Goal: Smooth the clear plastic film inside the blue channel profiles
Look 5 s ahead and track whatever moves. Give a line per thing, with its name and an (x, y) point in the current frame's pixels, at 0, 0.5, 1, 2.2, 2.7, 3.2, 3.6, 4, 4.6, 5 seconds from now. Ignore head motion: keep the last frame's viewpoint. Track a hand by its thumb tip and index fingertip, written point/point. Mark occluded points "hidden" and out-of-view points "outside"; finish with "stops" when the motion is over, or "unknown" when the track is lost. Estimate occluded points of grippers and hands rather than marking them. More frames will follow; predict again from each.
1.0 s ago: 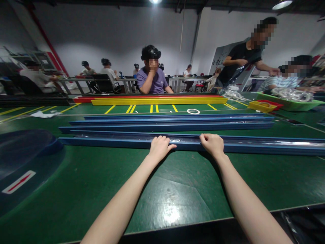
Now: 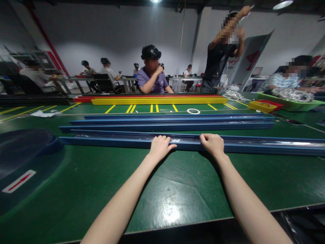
blue channel profile with clear film: (189, 143) (189, 143) (189, 143) (190, 143) (198, 143) stops
right hand: (202, 135)/(202, 141) (202, 135)/(202, 141) (202, 135)/(202, 142) (182, 135)/(184, 140) (202, 135)/(203, 141) (203, 135)/(203, 141) (202, 135)/(203, 141) (202, 135)/(203, 141) (184, 135)/(186, 142) (185, 135)/(186, 140)

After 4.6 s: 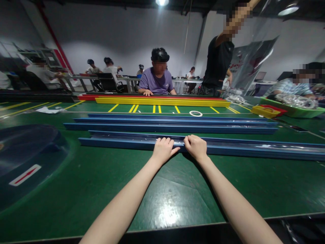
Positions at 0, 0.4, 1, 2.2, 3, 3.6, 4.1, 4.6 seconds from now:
blue channel profile with clear film: (202, 146) (202, 145) (208, 146) (210, 146) (210, 147) (209, 147) (209, 148) (208, 149)
left hand: (179, 148)/(172, 146) (179, 149)/(172, 146) (180, 148)/(172, 146) (179, 148)/(171, 147) (179, 148)/(171, 147) (179, 151)/(173, 147) (162, 152)/(155, 149) (159, 152)/(152, 149)
right hand: (186, 137)/(188, 144) (187, 137)/(188, 142) (201, 138)/(201, 144) (192, 137)/(193, 144) (188, 137)/(190, 144) (187, 138)/(189, 144) (193, 139)/(195, 147) (184, 141)/(188, 149)

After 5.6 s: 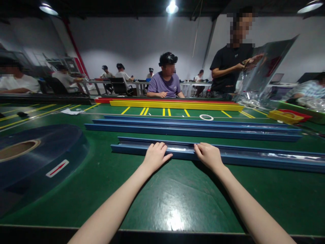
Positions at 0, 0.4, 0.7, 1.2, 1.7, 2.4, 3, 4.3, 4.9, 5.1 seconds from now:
left hand: (172, 155)/(166, 151) (170, 154)/(163, 151) (165, 153)/(157, 151) (162, 153)/(152, 151) (162, 155)/(153, 153) (161, 156)/(157, 152) stops
right hand: (195, 146)/(198, 153) (178, 144)/(181, 149) (178, 144)/(181, 150) (183, 145)/(185, 151) (189, 145)/(193, 153) (186, 146)/(191, 153) (186, 146)/(191, 154) (187, 145)/(191, 153) (180, 147)/(183, 153) (179, 147)/(182, 153)

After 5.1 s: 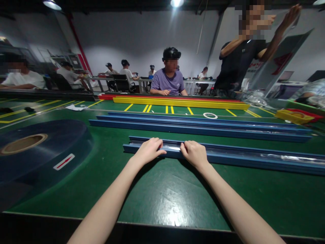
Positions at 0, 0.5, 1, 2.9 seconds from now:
blue channel profile with clear film: (229, 156) (228, 156) (227, 159) (207, 160)
left hand: (166, 153)/(160, 149) (166, 153)/(161, 150) (166, 157)/(156, 153) (130, 145)/(130, 152)
right hand: (183, 144)/(186, 150) (181, 144)/(185, 150) (179, 148)/(185, 153) (156, 159)/(163, 160)

